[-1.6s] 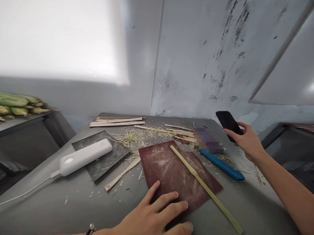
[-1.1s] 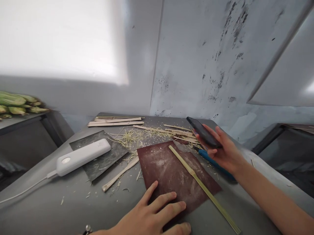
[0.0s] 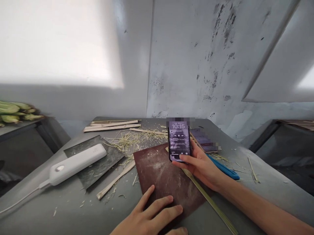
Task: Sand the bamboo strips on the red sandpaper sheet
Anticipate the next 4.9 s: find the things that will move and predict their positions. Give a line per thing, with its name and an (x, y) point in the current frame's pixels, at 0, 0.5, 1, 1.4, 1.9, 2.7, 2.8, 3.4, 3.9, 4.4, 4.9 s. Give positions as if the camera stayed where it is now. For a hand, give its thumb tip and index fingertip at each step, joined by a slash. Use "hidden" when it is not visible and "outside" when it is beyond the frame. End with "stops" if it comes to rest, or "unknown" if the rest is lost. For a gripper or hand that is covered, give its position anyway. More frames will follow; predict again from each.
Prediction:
black smartphone: (179, 140) (181, 139) (188, 135) (195, 136) (194, 137) (193, 136) (192, 136) (192, 137) (192, 137) (194, 135) (192, 135)
right hand: (180, 152)/(178, 137) (181, 152)/(181, 135) (190, 142)/(189, 133) (197, 133)/(196, 136) (198, 133)/(192, 133) (196, 134)/(191, 131) (193, 136)/(192, 132) (192, 138)/(191, 132) (194, 136)/(192, 132) (198, 133)/(193, 131) (188, 147)/(191, 131)

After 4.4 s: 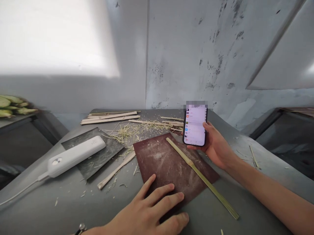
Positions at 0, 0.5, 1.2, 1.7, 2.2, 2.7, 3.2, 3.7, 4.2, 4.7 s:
right hand: (200, 122)/(194, 121) (189, 137)/(192, 121) (193, 132)/(193, 121) (192, 130)/(194, 123) (193, 128)/(197, 123) (191, 132)/(196, 122) (194, 128)/(196, 121) (192, 131)/(194, 120) (193, 129)/(194, 121) (192, 133)/(192, 122)

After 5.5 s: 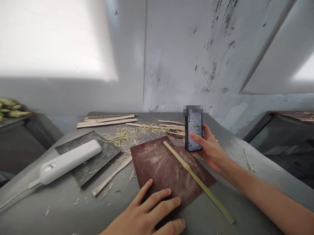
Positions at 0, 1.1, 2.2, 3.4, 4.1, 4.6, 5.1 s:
black smartphone: (194, 130) (203, 125) (197, 127) (193, 127) stops
right hand: (188, 133)/(192, 128) (201, 124)/(203, 124) (197, 128)/(194, 122) (199, 124)/(191, 122) (196, 127)/(192, 126) (198, 125)/(190, 125) (198, 125)/(191, 125)

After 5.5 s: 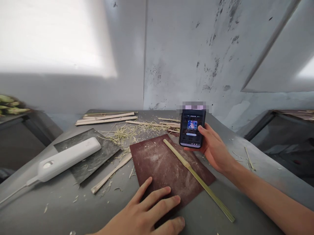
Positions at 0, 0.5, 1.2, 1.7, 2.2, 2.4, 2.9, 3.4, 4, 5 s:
left hand: outside/(181, 221) outside/(182, 221) (171, 234)/(182, 219) outside/(182, 219) outside/(182, 221) outside/(182, 221) outside/(187, 210) outside/(181, 221) outside/(181, 221) outside/(181, 220)
right hand: (196, 125)/(191, 123) (193, 129)/(191, 124) (192, 130)/(191, 125) (192, 130)/(192, 124) (189, 135)/(192, 120) (194, 128)/(192, 120) (192, 131)/(192, 120) (189, 133)/(192, 120) (193, 132)/(192, 119) (192, 133)/(199, 120)

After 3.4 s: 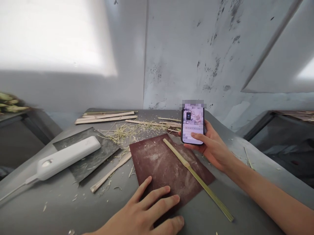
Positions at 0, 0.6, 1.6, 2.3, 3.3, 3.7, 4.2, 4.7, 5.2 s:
right hand: (189, 132)/(192, 119) (193, 131)/(193, 119) (192, 132)/(199, 119) (194, 129)/(195, 120) (194, 128)/(192, 122) (193, 134)/(191, 121) (191, 131)/(193, 121) (191, 129)/(195, 122) (191, 134)/(192, 119)

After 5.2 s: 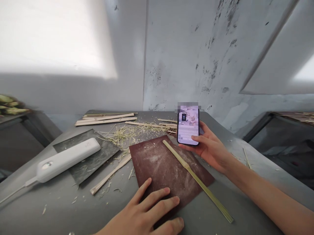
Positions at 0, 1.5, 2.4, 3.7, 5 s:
black smartphone: (188, 125) (189, 125) (194, 128) (189, 130) (190, 129)
right hand: (190, 136)/(191, 121) (193, 134)/(192, 121) (188, 132)/(191, 125) stops

